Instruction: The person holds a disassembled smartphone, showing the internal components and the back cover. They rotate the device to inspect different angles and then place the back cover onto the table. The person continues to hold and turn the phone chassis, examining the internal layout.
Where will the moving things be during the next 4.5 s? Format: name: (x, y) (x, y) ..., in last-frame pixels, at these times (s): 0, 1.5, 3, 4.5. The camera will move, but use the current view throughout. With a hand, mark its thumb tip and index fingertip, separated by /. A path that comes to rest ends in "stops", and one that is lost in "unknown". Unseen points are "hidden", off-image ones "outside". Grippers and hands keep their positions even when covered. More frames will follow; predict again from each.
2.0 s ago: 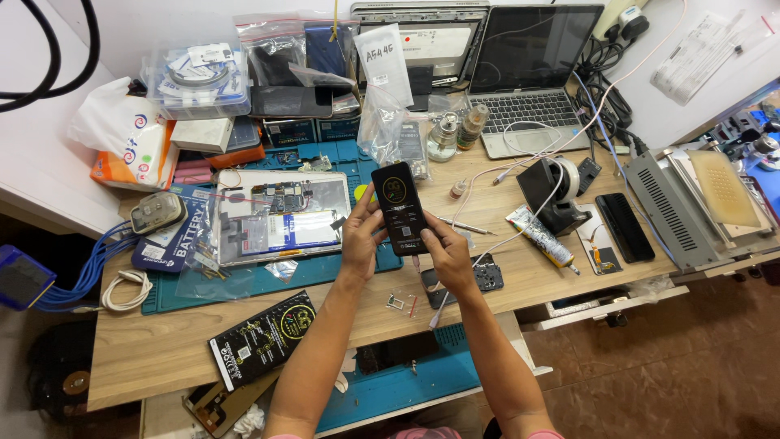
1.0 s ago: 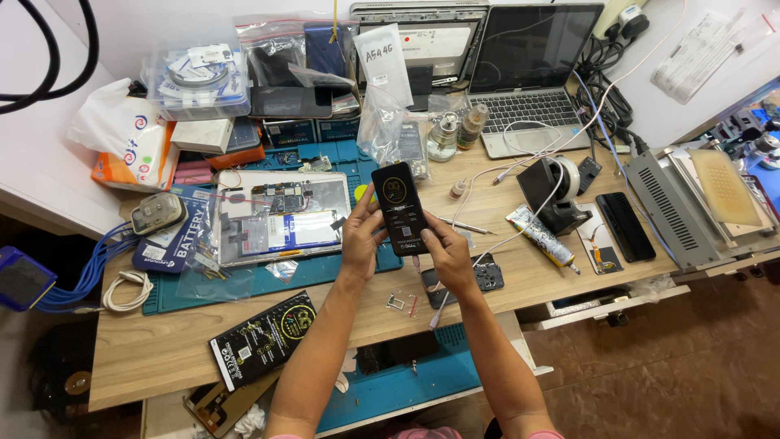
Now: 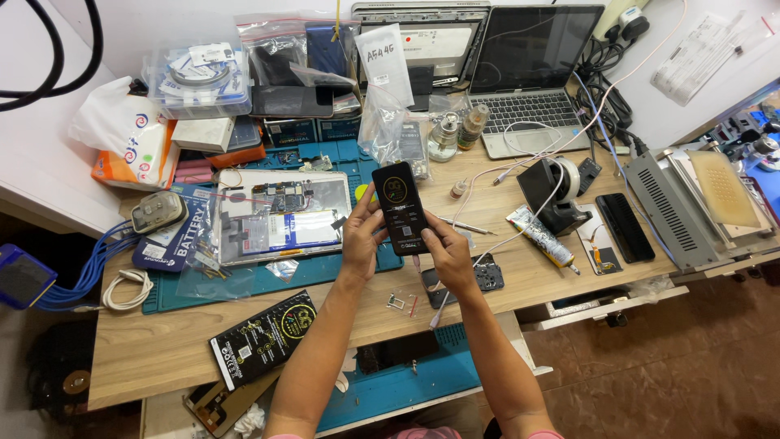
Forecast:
disassembled smartphone: (400, 209) (401, 209) (406, 208) (347, 215)
left hand: (381, 213)/(373, 185) (382, 213)/(373, 185) (383, 212)/(376, 183) (340, 204)/(356, 186)
right hand: (426, 229)/(420, 207) (429, 230)/(423, 209) (433, 228)/(427, 210) (381, 253)/(388, 243)

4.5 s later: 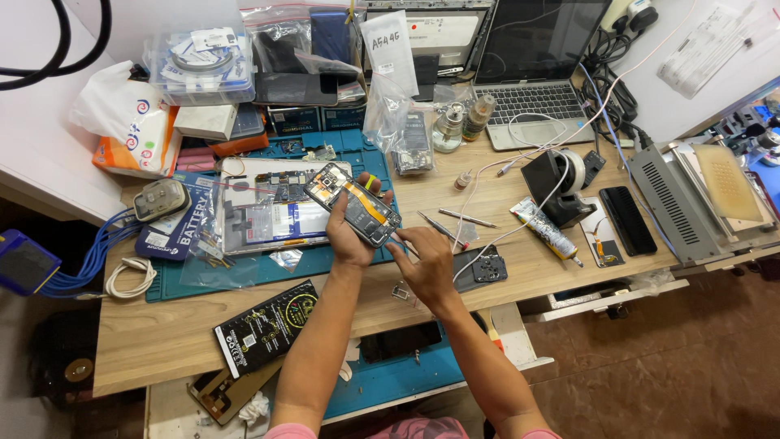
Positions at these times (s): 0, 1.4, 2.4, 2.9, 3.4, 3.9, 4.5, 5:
disassembled smartphone: (352, 205) (360, 208) (367, 211) (386, 224) (391, 236) (390, 247) (364, 277) (363, 279)
left hand: (345, 193)/(361, 176) (350, 197)/(370, 182) (345, 199)/(366, 180) (342, 220)/(354, 196) (369, 234)/(367, 211) (371, 236)/(372, 219) (348, 263)/(371, 229) (345, 267)/(370, 231)
right hand: (387, 243)/(394, 233) (560, 163)/(558, 154) (444, 217)/(442, 208) (409, 246)/(405, 225) (416, 258)/(410, 237) (411, 274)/(410, 251) (361, 319)/(370, 290) (367, 321)/(372, 291)

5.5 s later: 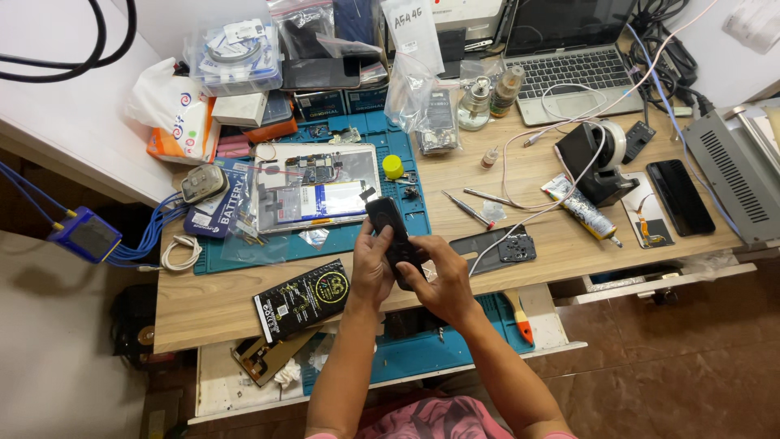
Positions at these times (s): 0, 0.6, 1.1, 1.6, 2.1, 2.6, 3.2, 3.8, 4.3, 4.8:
right hand: (399, 261)/(410, 237) (406, 256)/(412, 240) (410, 255)/(414, 238) (428, 243)/(414, 239) stops

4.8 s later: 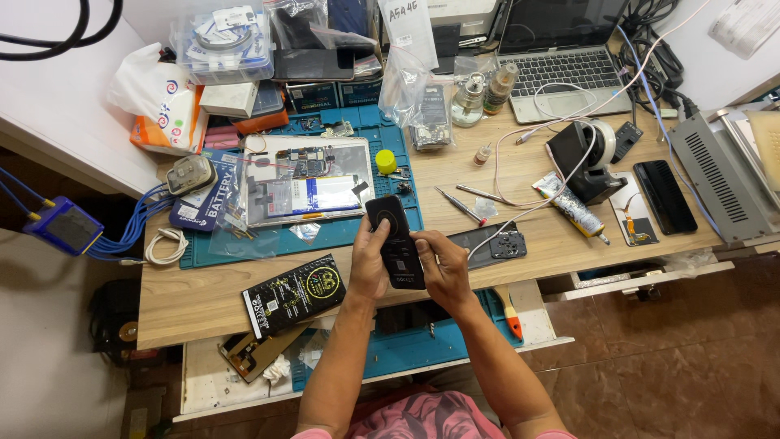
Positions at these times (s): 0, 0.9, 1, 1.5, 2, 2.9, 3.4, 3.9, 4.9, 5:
disassembled smartphone: (396, 243) (396, 243) (396, 243) (397, 243) (398, 236) (400, 246) (384, 258) (398, 267) (391, 253) (388, 253)
left hand: (387, 219)/(387, 214) (388, 220)/(388, 213) (388, 220)/(388, 214) (387, 221)/(387, 216) (381, 215)/(385, 209) (360, 228)/(386, 210) (399, 267)/(400, 239) (402, 267)/(415, 248) (398, 257)/(408, 239) (390, 251)/(401, 234)
right hand: (421, 239)/(409, 236) (422, 238)/(409, 236) (421, 237)/(410, 236) (420, 240)/(407, 237) (425, 250)/(415, 232) (411, 263)/(416, 242) (403, 285)/(397, 280) (457, 289)/(453, 269) (439, 281)/(435, 262) (438, 281)/(435, 262)

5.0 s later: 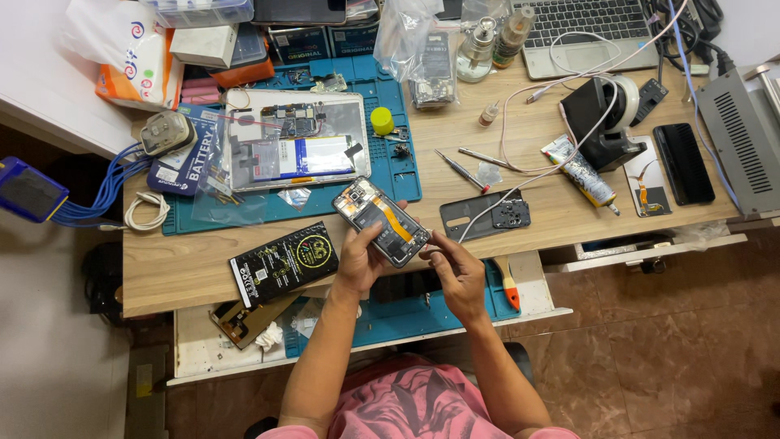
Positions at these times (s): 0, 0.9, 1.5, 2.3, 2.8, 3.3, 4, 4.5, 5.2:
disassembled smartphone: (381, 222) (378, 219) (377, 219) (378, 219) (379, 219) (380, 218) (378, 219) (364, 219) (380, 224)
dark phone back cover: (485, 216) (485, 216) (485, 216) (485, 216) (485, 216) (485, 216) (497, 210) (515, 204) (515, 204)
pale pink charging cable: (562, 165) (560, 168) (560, 169) (606, 154) (620, 98) (600, 136) stops
small SIM card tray: (427, 237) (427, 237) (427, 237) (427, 237) (427, 237) (427, 237) (427, 237) (427, 237) (533, 214)
left hand: (384, 221)/(396, 201) (379, 222)/(387, 198) (379, 222)/(384, 192) (380, 224)/(383, 192) (379, 220)/(382, 193) (380, 222)/(387, 194) (379, 223)/(383, 192) (364, 221)/(362, 189) (381, 227)/(386, 197)
right hand: (435, 253)/(433, 232) (506, 234)/(510, 222) (538, 183)/(538, 173) (647, 117)/(671, 93) (667, 72)/(697, 56) (560, 160)/(568, 145) (511, 235)/(531, 177) (472, 251)/(485, 216) (543, 205)/(537, 188)

